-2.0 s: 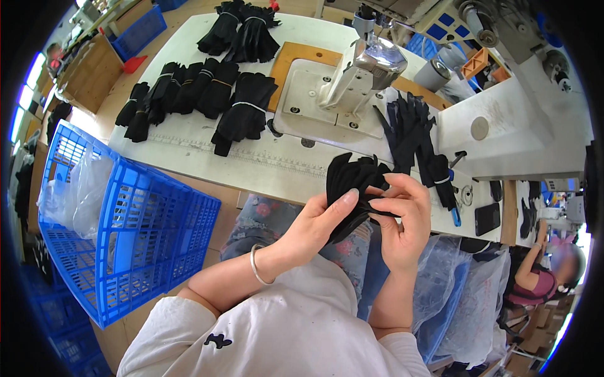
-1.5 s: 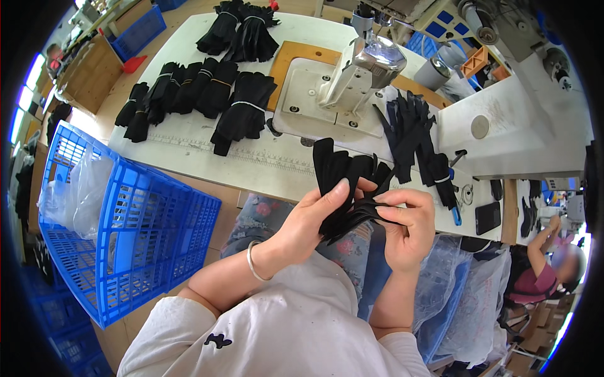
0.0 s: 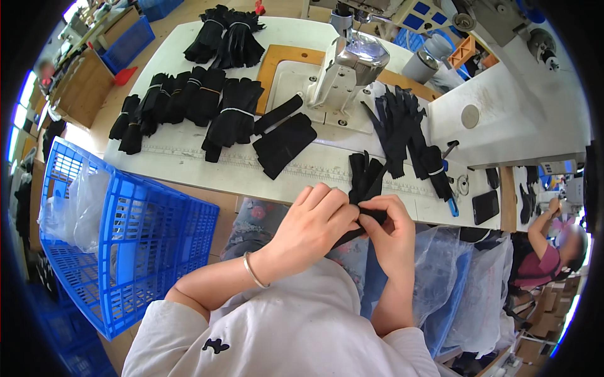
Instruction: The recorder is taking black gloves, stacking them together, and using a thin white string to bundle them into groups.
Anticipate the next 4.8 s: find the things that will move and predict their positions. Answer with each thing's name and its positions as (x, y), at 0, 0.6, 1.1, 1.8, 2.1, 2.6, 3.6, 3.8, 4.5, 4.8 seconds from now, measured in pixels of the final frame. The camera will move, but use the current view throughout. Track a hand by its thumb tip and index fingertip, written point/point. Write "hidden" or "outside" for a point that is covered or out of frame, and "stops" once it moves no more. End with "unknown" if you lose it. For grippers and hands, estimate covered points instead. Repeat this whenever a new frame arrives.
small bundle of black fabric strips: (363, 193) (373, 187) (374, 169) (324, 156) (340, 186) (345, 197) (346, 203) (349, 200) (361, 214) (344, 227)
long black fabric strip: hidden hidden hidden (386, 190) (385, 201) (379, 219) hidden hidden hidden hidden
left hand: (351, 228)/(351, 216) (368, 179)/(349, 167) (378, 191)/(369, 154) (334, 174)/(315, 134) (348, 210)/(341, 169) (341, 188)/(355, 174) (339, 193)/(353, 195) (345, 201)/(359, 201) (354, 196)/(367, 215) (351, 237)/(360, 230)
right hand: (363, 217)/(364, 206) (390, 179)/(391, 160) (385, 170)/(398, 154) (334, 234)/(335, 222) (360, 187)/(372, 172) (389, 186)/(391, 182) (363, 207)/(367, 193) (375, 205)/(377, 191) (375, 208)/(381, 184) (354, 223)/(364, 200)

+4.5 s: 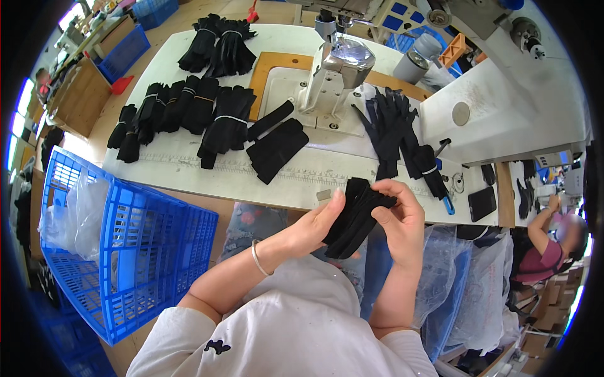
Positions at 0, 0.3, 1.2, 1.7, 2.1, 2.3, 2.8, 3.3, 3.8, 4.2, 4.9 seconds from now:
small bundle of black fabric strips: (355, 216) (338, 229) (341, 206) (338, 210) (344, 216) (347, 214) (340, 216) (295, 196) (326, 196) (338, 196) (358, 213)
thin white elastic string: hidden hidden hidden (456, 179) (457, 180) (458, 181) (372, 199) (341, 219) (326, 203) (345, 201) (351, 230)
left hand: (347, 198)/(361, 217) (345, 239)/(354, 231) (346, 205)/(353, 198) (351, 216)/(355, 205) (356, 216)/(360, 216) (356, 218)/(359, 208) (348, 228)/(353, 212) (303, 221)/(320, 202) (337, 208)/(340, 188) (336, 192)/(340, 194) (332, 225)/(338, 208)
right hand: (368, 209)/(373, 185) (348, 225)/(357, 201) (356, 235)/(362, 219) (451, 186)/(453, 183) (452, 187)/(454, 185) (462, 183)/(462, 184) (370, 207)/(375, 195) (362, 217)/(356, 209) (352, 247)/(349, 226) (354, 220)/(364, 221) (327, 285)/(344, 209)

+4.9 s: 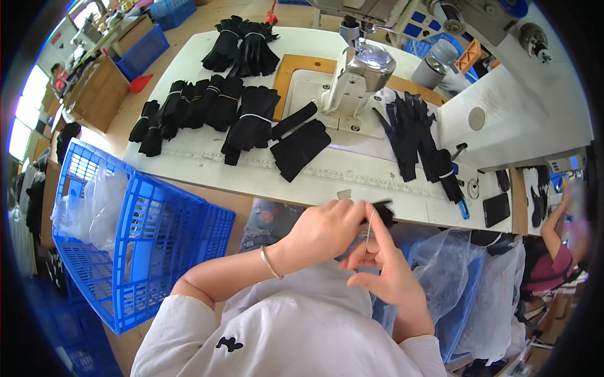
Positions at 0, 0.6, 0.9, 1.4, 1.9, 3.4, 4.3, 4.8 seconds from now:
small bundle of black fabric strips: (377, 214) (427, 196) (422, 195) (432, 188) stops
flat stack of black fabric strips: (300, 149) (300, 144) (300, 147) (297, 170) (304, 129) (345, 184) (339, 189) (344, 191)
thin white elastic string: (369, 229) (432, 188) (436, 186) stops
left hand: (350, 225)/(357, 208) (311, 155)/(300, 133) (307, 157)/(296, 138) (294, 181)/(284, 170) (217, 159)/(209, 151) (349, 189)/(356, 208) (324, 172)/(354, 195) (335, 181)/(353, 206)
right hand: (344, 282)/(363, 209) (438, 186)/(452, 164) (422, 180)/(437, 162) (304, 166)/(304, 162) (313, 127)/(320, 123) (351, 185)/(362, 150) (350, 184)/(362, 165) (352, 189)/(360, 176)

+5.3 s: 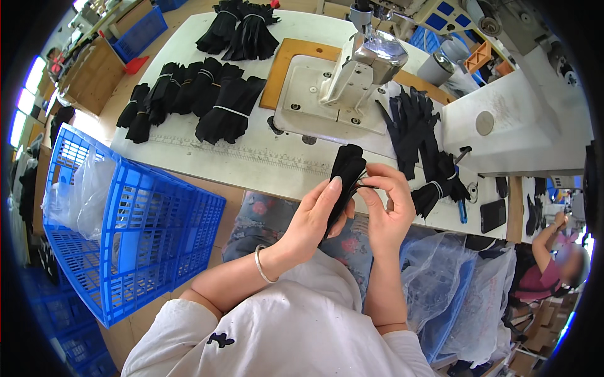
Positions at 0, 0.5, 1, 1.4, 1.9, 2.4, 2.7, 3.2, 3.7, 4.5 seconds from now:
flat stack of black fabric strips: (343, 187) (347, 187) (347, 188) (347, 188) (343, 186) (340, 189) (355, 202) (356, 202) (352, 200) (359, 205)
left hand: (334, 179)/(353, 196) (335, 180)/(355, 199) (331, 180)/(354, 205) (330, 179)/(354, 203) (332, 179)/(355, 186) (328, 173)/(360, 187) (340, 189)/(362, 185) (337, 189)/(355, 185) (330, 182)/(362, 186) (340, 191)/(355, 199)
right hand: (359, 185)/(368, 180) (359, 189)/(370, 175) (360, 192)/(371, 181) (361, 195)/(372, 180) (381, 199)/(391, 168) (385, 217)/(391, 196) (357, 213)/(364, 186) (362, 206)/(372, 185) (363, 207)/(373, 195) (368, 207)/(372, 188)

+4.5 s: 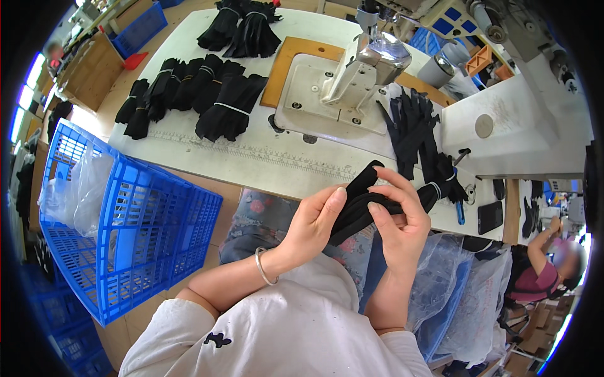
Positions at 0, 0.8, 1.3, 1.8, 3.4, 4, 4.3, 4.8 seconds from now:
flat stack of black fabric strips: (360, 205) (364, 204) (366, 207) (367, 208) (364, 177) (361, 169) stops
large tied bundle of black fabric strips: (230, 107) (230, 107) (230, 107) (230, 107) (269, 121) (318, 152) (291, 167) (281, 175)
left hand: (341, 190)/(355, 198) (340, 193)/(361, 187) (343, 193)/(362, 191) (342, 193)/(359, 189) (273, 140)/(250, 111) (306, 193)/(286, 133) (307, 198)/(292, 139) (285, 192)/(306, 160)
right hand: (369, 207)/(372, 187) (377, 203)/(381, 183) (379, 200)/(386, 176) (385, 203)/(392, 187) (373, 163)/(377, 137) (309, 170)/(334, 129) (300, 191)/(316, 141) (303, 194)/(313, 155)

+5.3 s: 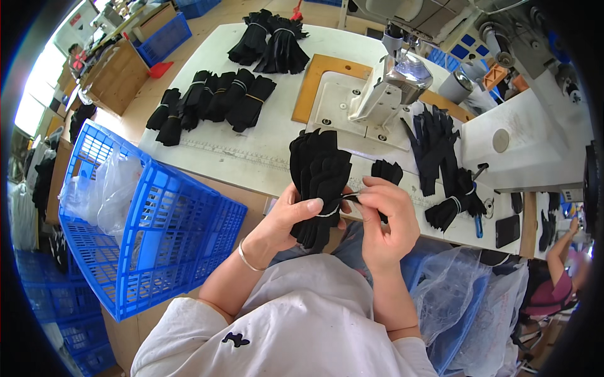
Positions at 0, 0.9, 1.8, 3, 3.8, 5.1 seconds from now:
large tied bundle of black fabric strips: (319, 188) (325, 196) (327, 197) (327, 201) (295, 149) (274, 133)
thin bunch of black fabric strips: hidden hidden (355, 224) (353, 212) (405, 173) (398, 191)
left hand: (321, 202)/(340, 176) (334, 217)/(339, 181) (330, 219)/(348, 185) (329, 222)/(346, 192) (310, 164)/(295, 140) (403, 208)/(404, 201)
right hand: (353, 200)/(364, 195) (349, 219)/(355, 194) (356, 225)/(360, 220) (352, 220)/(364, 198) (426, 182)/(429, 174) (415, 202)/(419, 202)

